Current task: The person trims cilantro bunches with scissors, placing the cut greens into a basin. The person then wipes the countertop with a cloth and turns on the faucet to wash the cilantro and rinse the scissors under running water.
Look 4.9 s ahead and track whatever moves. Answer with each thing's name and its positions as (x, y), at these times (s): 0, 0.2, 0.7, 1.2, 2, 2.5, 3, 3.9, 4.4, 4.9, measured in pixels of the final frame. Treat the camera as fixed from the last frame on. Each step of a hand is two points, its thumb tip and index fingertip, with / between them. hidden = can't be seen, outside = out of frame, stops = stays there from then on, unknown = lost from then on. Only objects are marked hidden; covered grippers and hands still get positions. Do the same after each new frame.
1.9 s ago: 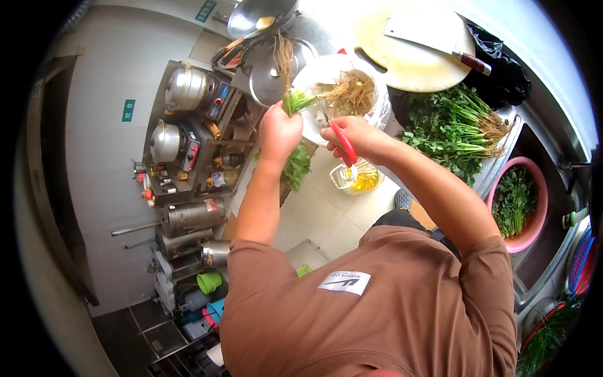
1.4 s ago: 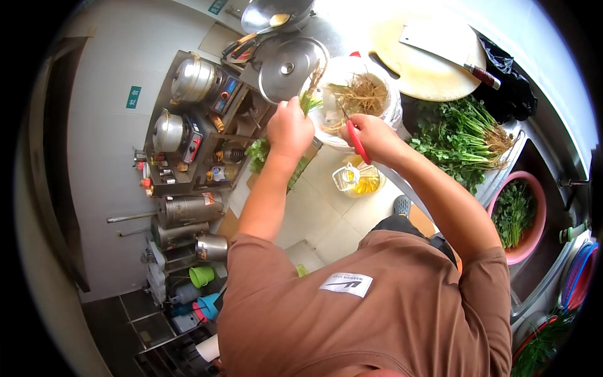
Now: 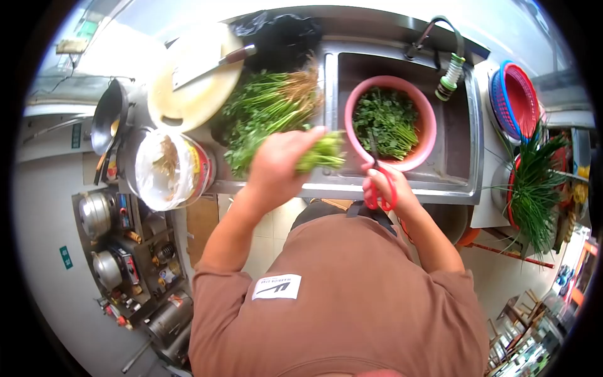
red-handled scissors: (377, 172) (431, 195) (427, 185) (381, 183) (339, 186) (333, 166) (194, 173) (158, 182) (174, 177) (397, 176)
cilantro bunch: (292, 153) (391, 117) (400, 126) hidden hidden hidden hidden hidden hidden hidden
cilantro bunch: hidden hidden hidden (273, 122) (272, 122) (237, 144) (172, 208) (164, 232) (153, 232) (339, 120)
left hand: (304, 161)/(322, 129) (414, 138)/(431, 126) (296, 118)/(291, 110) (288, 124)/(284, 118) (278, 120)/(273, 112) (229, 116)/(236, 110) (148, 182)/(159, 174) (143, 196)/(154, 198) (131, 200)/(141, 197) (377, 128)/(389, 115)
right hand: (370, 171)/(364, 169) (431, 188)/(422, 186) (428, 179)/(418, 178) (377, 177)/(371, 175) (332, 181)/(331, 179) (324, 163)/(322, 161) (188, 184)/(189, 175) (152, 192)/(167, 185) (167, 183)/(184, 190) (395, 170)/(385, 171)

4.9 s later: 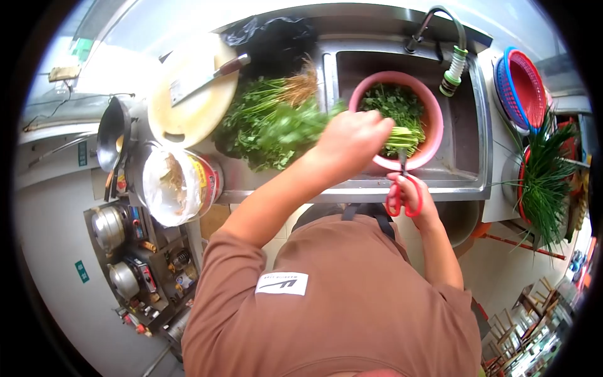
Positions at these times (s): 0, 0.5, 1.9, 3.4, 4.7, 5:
red-handled scissors: (403, 182) (411, 192) (393, 173) (165, 210) (411, 197) (420, 206)
cilantro bunch: (339, 130) (398, 123) hidden hidden hidden hidden
cilantro bunch: hidden hidden (280, 123) (169, 233) (350, 122) (392, 116)
left hand: (378, 139)/(389, 125) (327, 128)/(327, 125) (288, 129)/(286, 119) (147, 218)/(152, 214) (379, 140)/(396, 133) (414, 138)/(426, 120)
right hand: (400, 177)/(391, 177) (410, 186)/(401, 185) (388, 168)/(382, 170) (159, 222)/(171, 214) (404, 193)/(399, 188) (416, 201)/(411, 196)

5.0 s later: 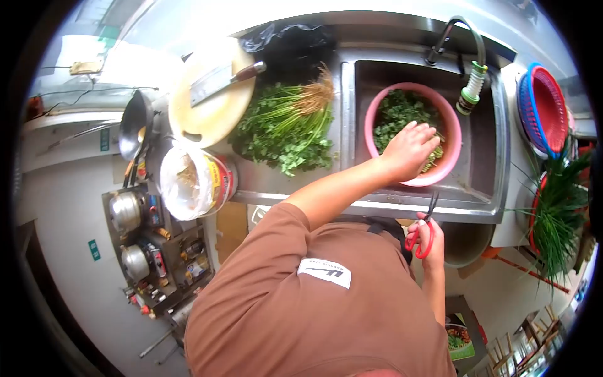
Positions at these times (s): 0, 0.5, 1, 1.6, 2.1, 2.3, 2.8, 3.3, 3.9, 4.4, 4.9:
red-handled scissors: (425, 226) (402, 187) (393, 199) (391, 200) (390, 198) (385, 195) (379, 192) (381, 192) (242, 183) (179, 205) (176, 200)
cilantro bunch: hidden hidden (267, 117) (265, 116) (265, 116) (264, 122) (294, 120) (271, 132) (185, 214) (164, 229) (164, 225)
left hand: (425, 158)/(438, 140) (287, 132)/(282, 124) (275, 119)/(277, 112) (277, 120)/(274, 113) (276, 121)/(271, 114) (277, 127)/(274, 116) (309, 120)/(302, 116) (275, 121)/(280, 117) (178, 199)/(184, 191) (162, 217)/(165, 213) (160, 210)/(163, 204)
right hand: (421, 221)/(418, 215) (395, 184)/(393, 178) (387, 197)/(386, 191) (384, 196)/(383, 191) (384, 195)/(382, 189) (378, 192)/(377, 186) (371, 187)/(370, 183) (373, 189)/(372, 185) (236, 191)/(230, 176) (174, 216)/(185, 208) (172, 209)/(184, 202)

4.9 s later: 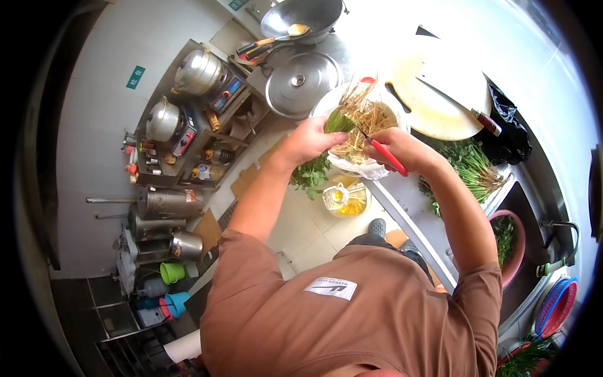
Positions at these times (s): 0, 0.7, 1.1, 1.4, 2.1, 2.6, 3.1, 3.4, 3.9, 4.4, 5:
red-handled scissors: (377, 147) (385, 142) (388, 141) (386, 141) (384, 142) (380, 149) (464, 234) (483, 311) (480, 320) (482, 299) (481, 299)
cilantro bunch: (320, 146) (326, 142) (327, 140) (327, 143) (319, 145) (319, 155) (415, 198) (504, 247) (510, 265) hidden hidden
left hand: (351, 136)/(352, 130) (348, 125)/(348, 121) (352, 124)/(352, 124) (356, 131)/(356, 130) (345, 130)/(344, 132) (350, 145)/(347, 147) (432, 199)/(436, 180) (508, 278)/(518, 278) (495, 222)/(494, 219) (469, 201)/(470, 194) (487, 203)/(484, 193)
right hand: (365, 149)/(378, 156) (377, 146)/(386, 151) (379, 146)/(387, 148) (379, 145)/(389, 150) (376, 147)/(385, 152) (372, 151)/(381, 159) (461, 233)/(453, 227) (486, 305)/(482, 300) (484, 315)/(481, 309) (484, 295)/(481, 290) (483, 294)/(480, 289)

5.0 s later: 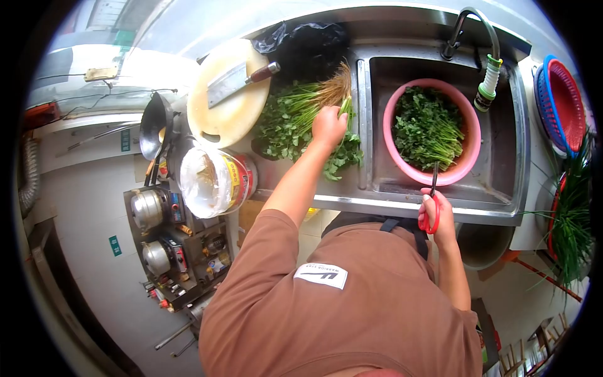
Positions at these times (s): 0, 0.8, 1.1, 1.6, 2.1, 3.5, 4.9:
red-handled scissors: (432, 200) (392, 181) (334, 167) (214, 197) (197, 201) (208, 199) (441, 212)
cilantro bunch: (337, 134) (310, 140) (247, 165) (186, 222) (192, 232) (193, 226) (420, 140)
left hand: (347, 115)/(338, 110) (314, 128)/(315, 118) (236, 149)/(244, 134) (186, 205)/(186, 199) (192, 213)/(193, 207) (195, 209)/(197, 209) (349, 126)/(350, 122)
right hand: (426, 195)/(422, 192) (380, 180)/(381, 174) (322, 173)/(322, 164) (208, 206)/(216, 198) (193, 210)/(206, 205) (199, 207)/(213, 206) (440, 206)/(433, 200)

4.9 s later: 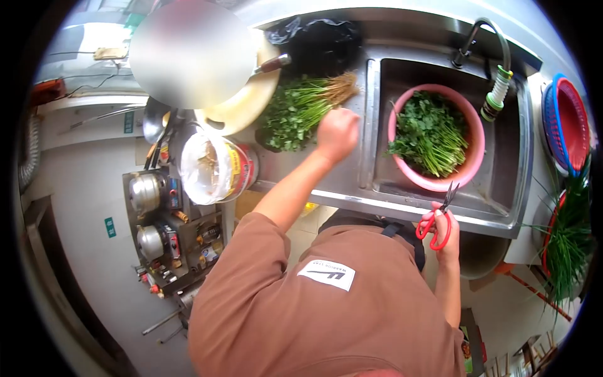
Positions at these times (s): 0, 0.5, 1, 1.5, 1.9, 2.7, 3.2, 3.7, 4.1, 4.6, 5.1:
red-handled scissors: (440, 217) (410, 195) (398, 192) (326, 133) (336, 135) (204, 186) (197, 185) (201, 185) (249, 184) (449, 230) (445, 225)
cilantro bunch: hidden (300, 115) (263, 114) (264, 122) (218, 159) (184, 214) (184, 219) (193, 222) (182, 220) (423, 130) (437, 135)
left hand: (355, 123)/(356, 120) (316, 128)/(312, 113) (270, 114)/(265, 107) (268, 119)/(264, 109) (216, 155)/(217, 140) (179, 198)/(190, 191) (183, 196)/(190, 195) (193, 196)/(200, 196) (186, 208)/(188, 200) (444, 157)/(454, 152) (411, 133)/(414, 127)
right hand: (439, 211)/(433, 205) (405, 190)/(401, 185) (392, 188)/(389, 182) (312, 127)/(317, 133) (321, 127)/(327, 134) (198, 194)/(206, 187) (191, 193)/(204, 188) (198, 191)/(208, 190) (239, 189)/(246, 188) (447, 223)/(442, 215) (443, 218)/(439, 212)

